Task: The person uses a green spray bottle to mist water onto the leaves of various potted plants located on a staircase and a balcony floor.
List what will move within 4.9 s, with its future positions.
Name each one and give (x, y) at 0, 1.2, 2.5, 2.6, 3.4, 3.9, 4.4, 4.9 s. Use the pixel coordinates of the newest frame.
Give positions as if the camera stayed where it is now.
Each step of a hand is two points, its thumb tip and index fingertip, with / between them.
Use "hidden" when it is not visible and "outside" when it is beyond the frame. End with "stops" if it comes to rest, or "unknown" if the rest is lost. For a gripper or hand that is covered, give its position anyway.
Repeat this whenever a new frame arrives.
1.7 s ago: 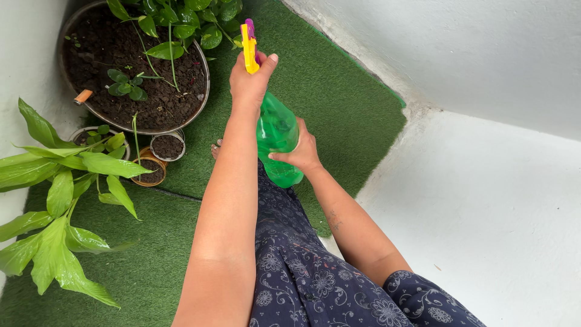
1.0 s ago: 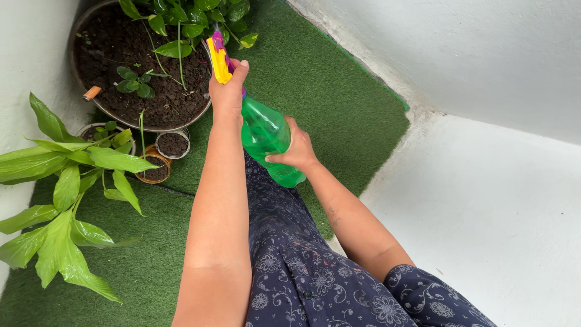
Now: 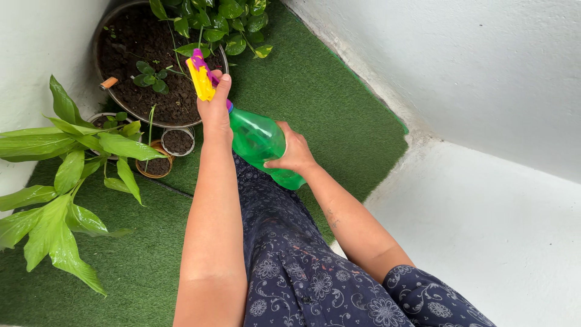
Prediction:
green spray bottle with yellow and purple nozzle: (255, 136) (289, 153) (286, 126) (291, 125) (402, 26) outside (375, 31) (351, 58)
left hand: (226, 78)/(218, 74) (271, 101)/(269, 104) (270, 10)/(256, 32) outside/(263, 15) outside unknown
right hand: (266, 168)/(273, 125) (298, 181)/(306, 144) (286, 170)/(310, 105) (288, 168)/(314, 99) (358, 97)/outside (387, 61)/outside (356, 91)/outside (348, 105)/(359, 29)

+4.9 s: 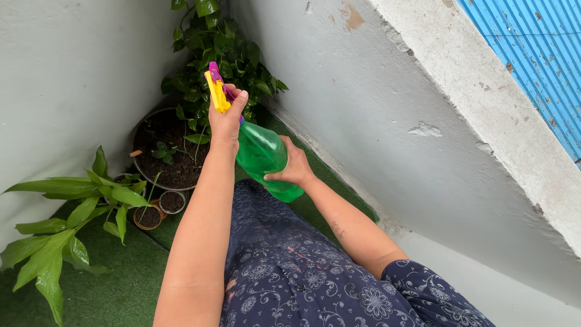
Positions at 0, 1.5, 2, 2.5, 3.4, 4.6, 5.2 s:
green spray bottle with yellow and purple nozzle: (260, 152) (245, 160) (182, 234) (174, 265) (208, 254) (204, 257) (229, 234)
left hand: (244, 93)/(234, 89) (259, 192)/(215, 143) (210, 244)/(152, 228) (199, 268)/(158, 253) (210, 267)/(191, 241) (213, 265)/(189, 243) (237, 246)/(216, 220)
right hand: (266, 179)/(275, 137) (260, 186)/(253, 143) (205, 248)/(170, 194) (123, 258)/(110, 233) (164, 222)/(170, 212) (156, 232)/(156, 222) (192, 199)/(194, 191)

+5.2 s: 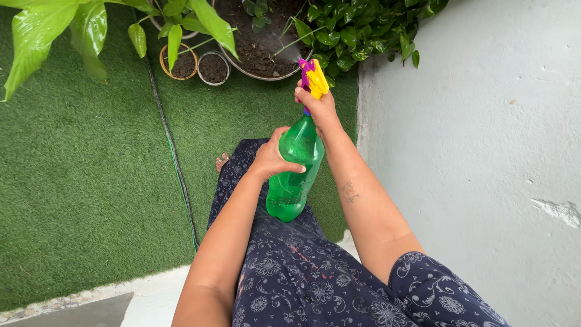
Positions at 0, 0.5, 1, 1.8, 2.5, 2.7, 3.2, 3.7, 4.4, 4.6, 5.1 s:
green spray bottle with yellow and purple nozzle: (300, 154) (327, 155) (344, 149) (381, 146) (390, 152) (385, 151) (384, 138) (408, 128) (469, 123) (492, 114) (577, 88)
left hand: (302, 172)/(290, 129) (330, 170)/(318, 131) (347, 164)/(337, 127) (379, 162)/(377, 125) (389, 165)/(391, 133) (384, 165)/(384, 131) (380, 155)/(381, 118) (402, 149)/(405, 105) (450, 149)/(471, 93) (471, 143)/(504, 80) (530, 120)/outside
right hand: (296, 90)/(299, 83) (327, 93)/(329, 93) (352, 91)/(353, 90) (409, 95)/(411, 92) (425, 111)/(426, 113) (417, 108)/(418, 107) (414, 89)/(415, 87) (445, 74)/(447, 71) (535, 60)/(544, 53) (570, 47)/(571, 45) outside

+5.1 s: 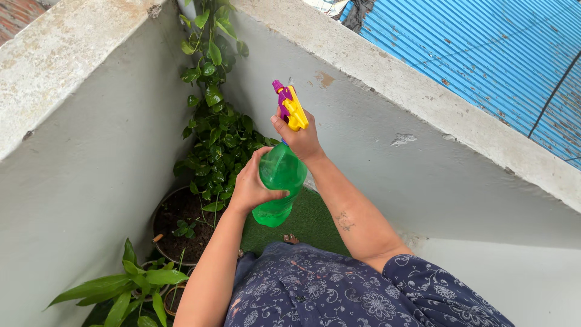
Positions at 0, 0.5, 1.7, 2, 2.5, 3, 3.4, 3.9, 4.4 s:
green spray bottle with yellow and purple nozzle: (281, 170) (273, 172) (282, 223) (289, 236) (303, 262) (299, 276) (289, 278) (293, 271) (285, 260)
left hand: (287, 194)/(271, 150) (276, 196)/(263, 147) (288, 240)/(272, 206) (295, 254)/(278, 220) (310, 279)/(291, 246) (307, 294)/(286, 260) (297, 293)/(279, 263) (295, 287)/(284, 256) (288, 278)/(277, 244)
right hand: (273, 120)/(277, 117) (266, 115)/(271, 112) (263, 176)/(267, 170) (272, 190)/(276, 186) (284, 217)/(286, 212) (277, 233)/(278, 226) (267, 236)/(270, 231) (281, 226)/(284, 224) (273, 214)/(277, 213)

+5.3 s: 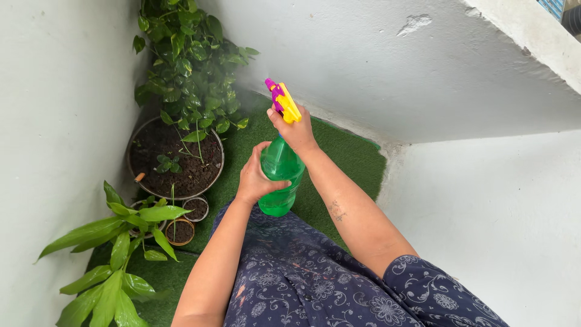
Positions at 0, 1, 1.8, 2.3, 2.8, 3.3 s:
green spray bottle with yellow and purple nozzle: (281, 163) (410, 292) outside outside outside outside
left hand: (288, 184)/(269, 145) (376, 296)/(405, 264) outside outside outside outside
right hand: (269, 112)/(274, 112) (432, 296)/(456, 277) outside outside outside outside

